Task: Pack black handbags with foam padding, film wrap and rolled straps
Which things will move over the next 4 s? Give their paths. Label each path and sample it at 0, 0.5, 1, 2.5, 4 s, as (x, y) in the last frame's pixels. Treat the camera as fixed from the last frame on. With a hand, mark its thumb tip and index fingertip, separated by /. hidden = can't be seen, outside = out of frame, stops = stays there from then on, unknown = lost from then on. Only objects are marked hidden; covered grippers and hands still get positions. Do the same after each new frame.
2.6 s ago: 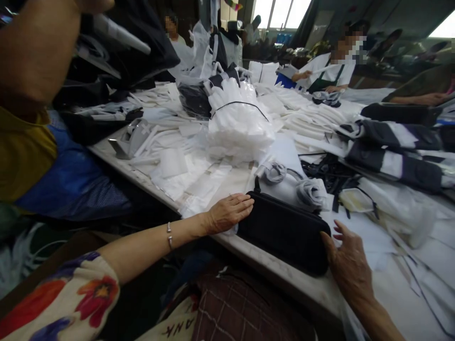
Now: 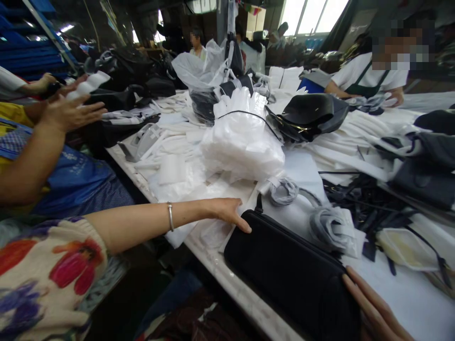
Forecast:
black handbag with foam padding: (291, 277) (290, 278) (289, 271) (298, 271) (377, 305)
left hand: (250, 232)/(244, 206) (251, 228)/(232, 204) (250, 222)/(221, 189) (240, 256)/(255, 220) (298, 201)/(286, 189)

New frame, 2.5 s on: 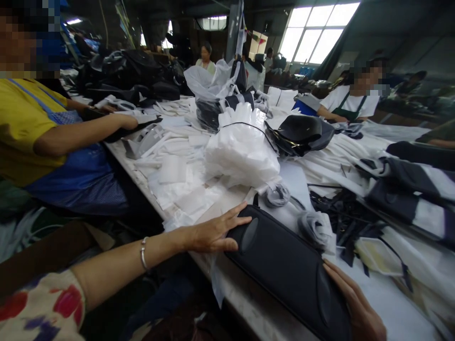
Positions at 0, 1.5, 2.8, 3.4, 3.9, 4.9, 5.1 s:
black handbag with foam padding: (288, 270) (356, 299) hidden (292, 273) (290, 284) (287, 282) (286, 277)
clear film strip: hidden hidden (245, 195) (226, 189) (300, 235) (306, 249) (304, 255)
left hand: (238, 253)/(253, 221) (293, 201)/(283, 193) (248, 202)/(240, 208) (235, 207)/(232, 208) (279, 229)/(273, 233) (298, 240)/(291, 242) (295, 246)/(290, 245)
right hand: (337, 295)/(329, 270) (410, 283)/(427, 334) unknown

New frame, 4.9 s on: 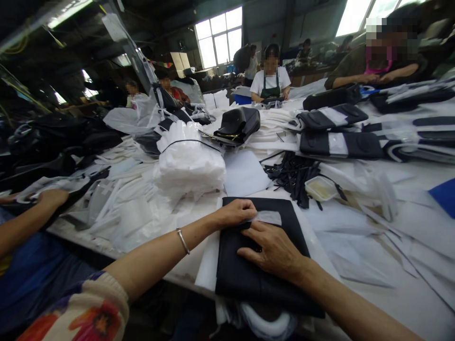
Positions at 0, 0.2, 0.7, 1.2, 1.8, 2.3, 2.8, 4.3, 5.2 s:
clear film strip: (266, 219) (269, 224) (268, 229) (269, 231) (269, 230) (271, 226) (267, 226) (268, 225) (259, 226)
left hand: (257, 216)/(256, 219) (259, 221)/(257, 223) (264, 224)/(266, 220) (263, 227)/(278, 225) (264, 228)/(279, 225) (263, 228)/(277, 224) (267, 221)/(274, 224) (266, 220)/(262, 221) (263, 216)/(262, 220)
right hand: (242, 251)/(244, 241) (242, 249)/(246, 245) (335, 248)/(357, 268) (338, 261)/(329, 262) (305, 214)/(308, 226) (294, 223)/(291, 216) (281, 231)/(274, 224) (269, 217)/(270, 218) (262, 214)/(266, 221)

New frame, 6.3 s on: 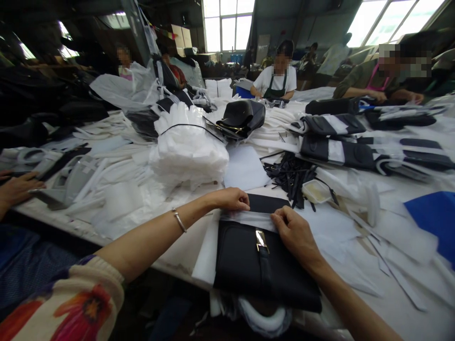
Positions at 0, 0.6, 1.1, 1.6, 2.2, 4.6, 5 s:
black handbag with foam padding: (263, 253) (263, 253) (263, 253) (266, 249) (262, 246) (252, 240) (259, 248)
clear film strip: (256, 220) (256, 220) (255, 219) (266, 221) (271, 220) (257, 218) (264, 221)
piece of clear tape: hidden hidden hidden hidden hidden outside (368, 226)
left hand: (249, 209)/(247, 210) (244, 216)/(240, 215) (246, 212)/(241, 213) (267, 237)/(264, 226) (278, 254)/(271, 232) (268, 246)/(275, 228) (274, 253)/(275, 230)
right hand: (273, 213)/(278, 221) (274, 212)/(278, 220) (272, 214)/(279, 219) (272, 214)/(281, 219) (284, 203)/(286, 203) outside (348, 222)/(354, 229)

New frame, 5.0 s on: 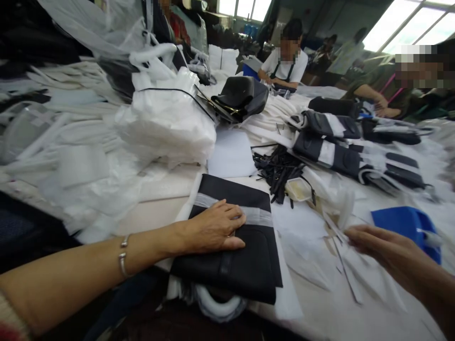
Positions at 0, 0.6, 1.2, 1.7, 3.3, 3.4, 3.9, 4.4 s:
black handbag with foam padding: (229, 239) (235, 240) (235, 239) (236, 238) hidden (235, 250) (242, 242) (220, 232)
clear film strip: (240, 213) (235, 211) (244, 215) (240, 213) hidden (240, 226) (241, 245) (220, 232)
piece of clear tape: (341, 233) (247, 212) (259, 219) (249, 214) hidden hidden hidden hidden
left hand: (243, 246)/(249, 224) (245, 249)/(244, 222) (245, 249)/(243, 225) (245, 250)/(246, 225) outside/(193, 308) (142, 327)/(182, 285) (206, 169)/(208, 171) (242, 186)/(247, 179)
right hand: (324, 227)/(326, 233) (252, 218)/(250, 207) (263, 213)/(275, 211) (249, 208)/(257, 185) unknown

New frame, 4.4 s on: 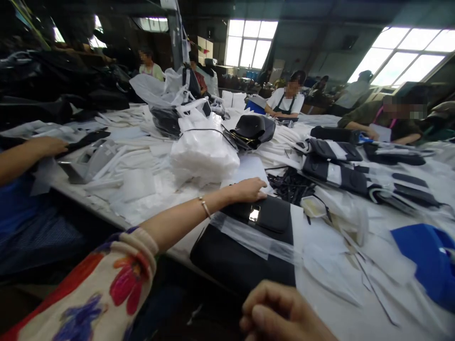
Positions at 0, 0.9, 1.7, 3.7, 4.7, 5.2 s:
black handbag with foam padding: (249, 242) (244, 253) (246, 228) (254, 187) stops
clear film strip: (250, 239) (254, 250) (249, 241) hidden hidden hidden
white foam sheet: (249, 170) (249, 170) (249, 170) (249, 163) (252, 166) (252, 162)
left hand: (266, 199)/(268, 194) (245, 265)/(255, 246) (246, 231)/(248, 206) (258, 171)/(255, 169) (247, 169)/(245, 166) (248, 156)/(247, 152)

